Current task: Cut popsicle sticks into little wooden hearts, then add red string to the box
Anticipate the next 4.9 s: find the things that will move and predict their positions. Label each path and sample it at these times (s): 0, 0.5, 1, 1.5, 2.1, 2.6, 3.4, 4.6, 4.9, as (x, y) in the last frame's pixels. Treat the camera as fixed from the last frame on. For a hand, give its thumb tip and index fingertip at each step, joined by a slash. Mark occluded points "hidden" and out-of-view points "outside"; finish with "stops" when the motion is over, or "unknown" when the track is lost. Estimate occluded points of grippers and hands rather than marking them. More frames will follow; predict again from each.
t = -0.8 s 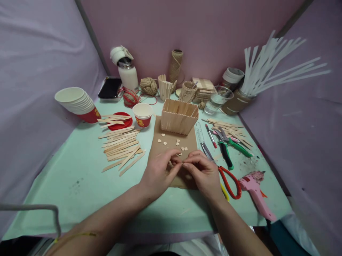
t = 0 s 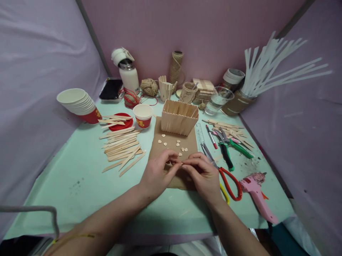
left hand: (179, 163)/(178, 158) (179, 162)/(176, 156) (179, 163)/(176, 157) (179, 163)/(177, 157) (179, 163)/(176, 157) (180, 162)/(176, 157) (181, 162)/(175, 155) (187, 163)/(183, 167) (186, 164)/(182, 167)

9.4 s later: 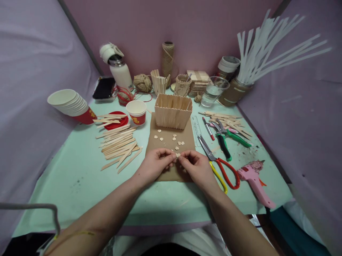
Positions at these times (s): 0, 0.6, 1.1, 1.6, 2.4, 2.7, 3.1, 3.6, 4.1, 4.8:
small wooden heart: (178, 155) (178, 156) (167, 145) (153, 133) (137, 130) (138, 130) (135, 131) (142, 132) (143, 131) (180, 134)
left hand: (179, 155)/(176, 159) (180, 157)/(177, 159) (168, 144)/(166, 146) (152, 133)/(151, 134) (135, 130)/(135, 132) (137, 131)/(135, 132) (134, 132)/(134, 133) (140, 132)/(140, 133) (141, 132)/(140, 133) (182, 133)/(180, 136)
right hand: (178, 156)/(179, 159) (179, 156)/(180, 160) (196, 153)/(195, 155) (210, 147)/(210, 154) (179, 144)/(177, 145) (167, 146)/(166, 149) (162, 144)/(163, 148) (165, 143)/(166, 147) (161, 143)/(163, 147) (183, 133)/(184, 139)

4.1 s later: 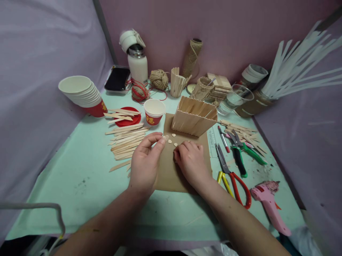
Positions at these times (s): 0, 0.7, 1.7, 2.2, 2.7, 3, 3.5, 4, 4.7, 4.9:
small wooden heart: (166, 137) (206, 146) (201, 157) stops
left hand: (165, 138)/(163, 139) (211, 146)/(205, 148) (202, 155)/(200, 157) (202, 157)/(199, 158) stops
right hand: (177, 149)/(177, 154) (209, 145)/(207, 150) (201, 151)/(199, 158) (200, 151)/(199, 158) (200, 151)/(198, 159) (200, 152)/(198, 159) (199, 153)/(198, 158) (199, 153)/(197, 158) (199, 154)/(198, 159) (201, 152)/(201, 158)

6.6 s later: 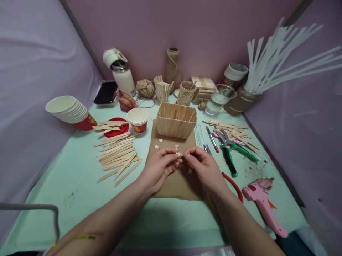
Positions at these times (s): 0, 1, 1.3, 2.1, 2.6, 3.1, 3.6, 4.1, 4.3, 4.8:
small wooden heart: (180, 154) (175, 148) (176, 151) (174, 152) (177, 154) (180, 155) (181, 155) (180, 155) (180, 155) (176, 152)
left hand: (179, 154)/(176, 151) (174, 150)/(171, 146) (177, 153)/(175, 149) (175, 154)/(173, 150) (179, 156)/(177, 152) (181, 157)/(179, 153) (182, 156)/(179, 153) (181, 155)/(177, 152) (181, 155)/(178, 153) (178, 150)/(176, 148)
right hand: (183, 153)/(184, 157) (172, 168)/(167, 168) (171, 169)/(167, 169) (170, 173)/(165, 171) (169, 171)/(168, 173) (169, 169)/(169, 174) (169, 170)/(169, 174) (167, 169)/(166, 172) (167, 170)/(165, 171) (172, 170)/(171, 174)

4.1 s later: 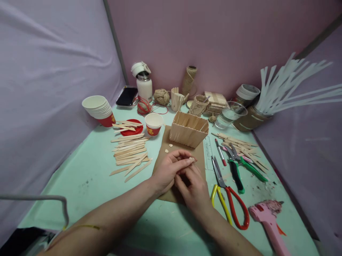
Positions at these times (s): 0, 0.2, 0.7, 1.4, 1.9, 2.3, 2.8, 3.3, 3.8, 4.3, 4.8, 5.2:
left hand: (194, 160)/(190, 157) (194, 160)/(190, 158) (190, 155)/(188, 154) (192, 163)/(189, 152) (189, 163)/(190, 153) (189, 162)/(189, 153) (188, 164)/(189, 155) (188, 164)/(189, 155) (188, 164)/(189, 155) (188, 164)/(189, 155) (189, 164)/(188, 155) (187, 161)/(185, 153)
right hand: (177, 172)/(176, 175) (177, 173)/(175, 174) (183, 173)/(182, 177) (195, 160)/(195, 164) (194, 161)/(194, 164) (193, 161)/(193, 164) (192, 161)/(192, 164) (192, 162)/(192, 165) (191, 162)/(193, 165) (191, 161)/(192, 165) (192, 161)/(191, 165) (196, 160)/(196, 161)

